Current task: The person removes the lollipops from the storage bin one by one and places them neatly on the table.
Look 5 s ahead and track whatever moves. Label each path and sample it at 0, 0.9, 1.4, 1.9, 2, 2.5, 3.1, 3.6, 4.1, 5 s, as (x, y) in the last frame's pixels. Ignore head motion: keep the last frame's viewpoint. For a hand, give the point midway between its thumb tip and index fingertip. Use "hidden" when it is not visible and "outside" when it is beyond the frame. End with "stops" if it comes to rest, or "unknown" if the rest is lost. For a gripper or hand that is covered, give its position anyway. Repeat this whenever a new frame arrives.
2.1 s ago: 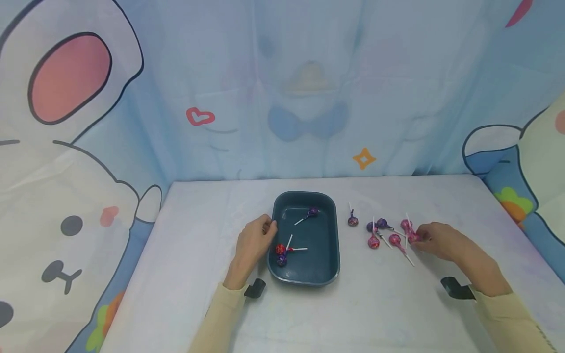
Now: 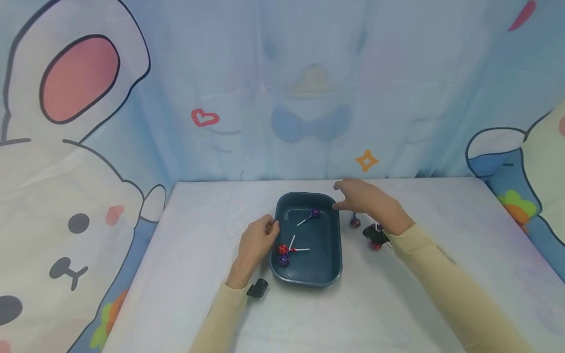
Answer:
purple lollipop: (315, 214) (315, 214) (311, 217) (311, 219) (311, 219) (311, 215) (318, 207) (341, 199) (365, 203) (377, 212)
right hand: (349, 199) (330, 215) (330, 216) (331, 217) (331, 217) (331, 215) (337, 209) (357, 202) (378, 207) (389, 216)

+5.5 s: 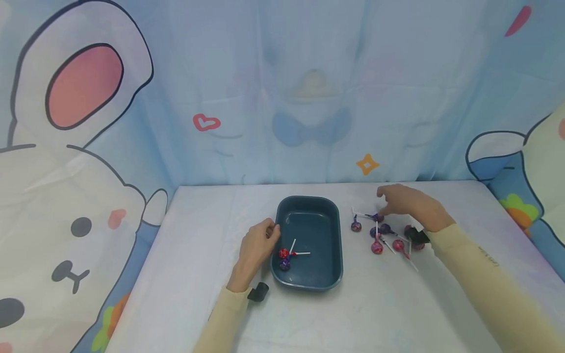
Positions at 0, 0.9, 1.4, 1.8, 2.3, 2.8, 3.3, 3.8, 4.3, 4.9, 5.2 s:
red lollipop: (285, 253) (285, 253) (285, 253) (285, 253) (285, 253) (284, 253) (284, 252) (285, 251) (293, 241) (300, 233) (307, 222)
right hand: (389, 206) (362, 198) (341, 207) (321, 216) (307, 238) (303, 249) (299, 249) (301, 248) (309, 241) (317, 234) (324, 225)

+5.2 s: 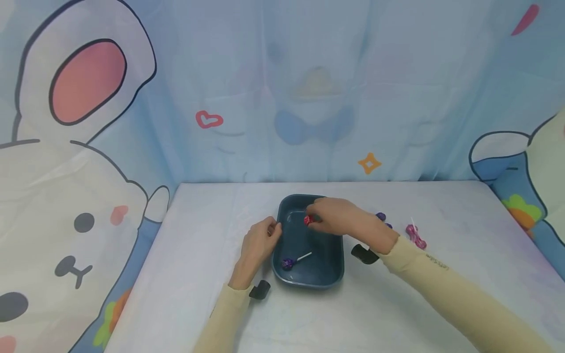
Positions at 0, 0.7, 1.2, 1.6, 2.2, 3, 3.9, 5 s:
red lollipop: (308, 221) (341, 202) (366, 203) (384, 206) (393, 215) stops
right hand: (326, 224) (356, 208) (379, 207) (395, 209) (406, 218) (405, 214) (382, 200) (339, 211)

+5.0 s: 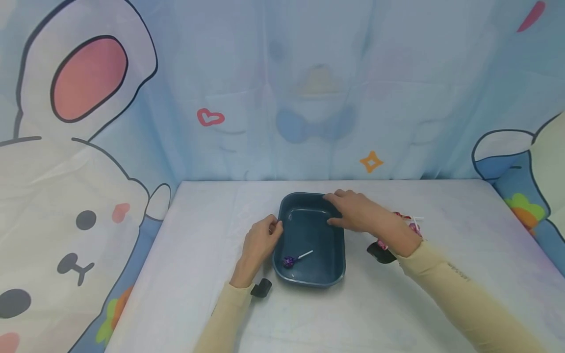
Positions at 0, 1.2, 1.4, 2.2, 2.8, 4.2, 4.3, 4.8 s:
purple lollipop: (290, 262) (290, 262) (290, 262) (290, 260) (294, 248) (328, 225) (333, 224) (358, 224)
right hand: (341, 210) (302, 253) (303, 256) (303, 258) (307, 249) (343, 228) (347, 228) (371, 227)

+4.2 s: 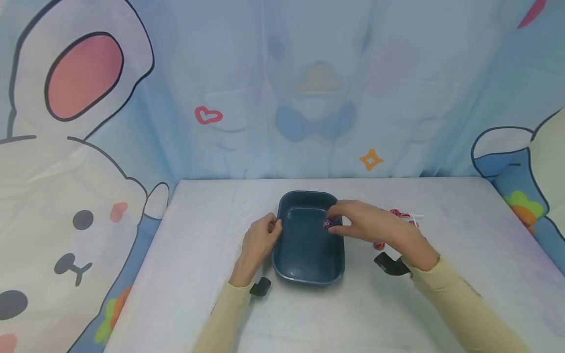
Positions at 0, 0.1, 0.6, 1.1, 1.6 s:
purple lollipop: (328, 224) (332, 223) (357, 223) (374, 234) hidden
right hand: (342, 227) (347, 226) (371, 226) (386, 235) unknown

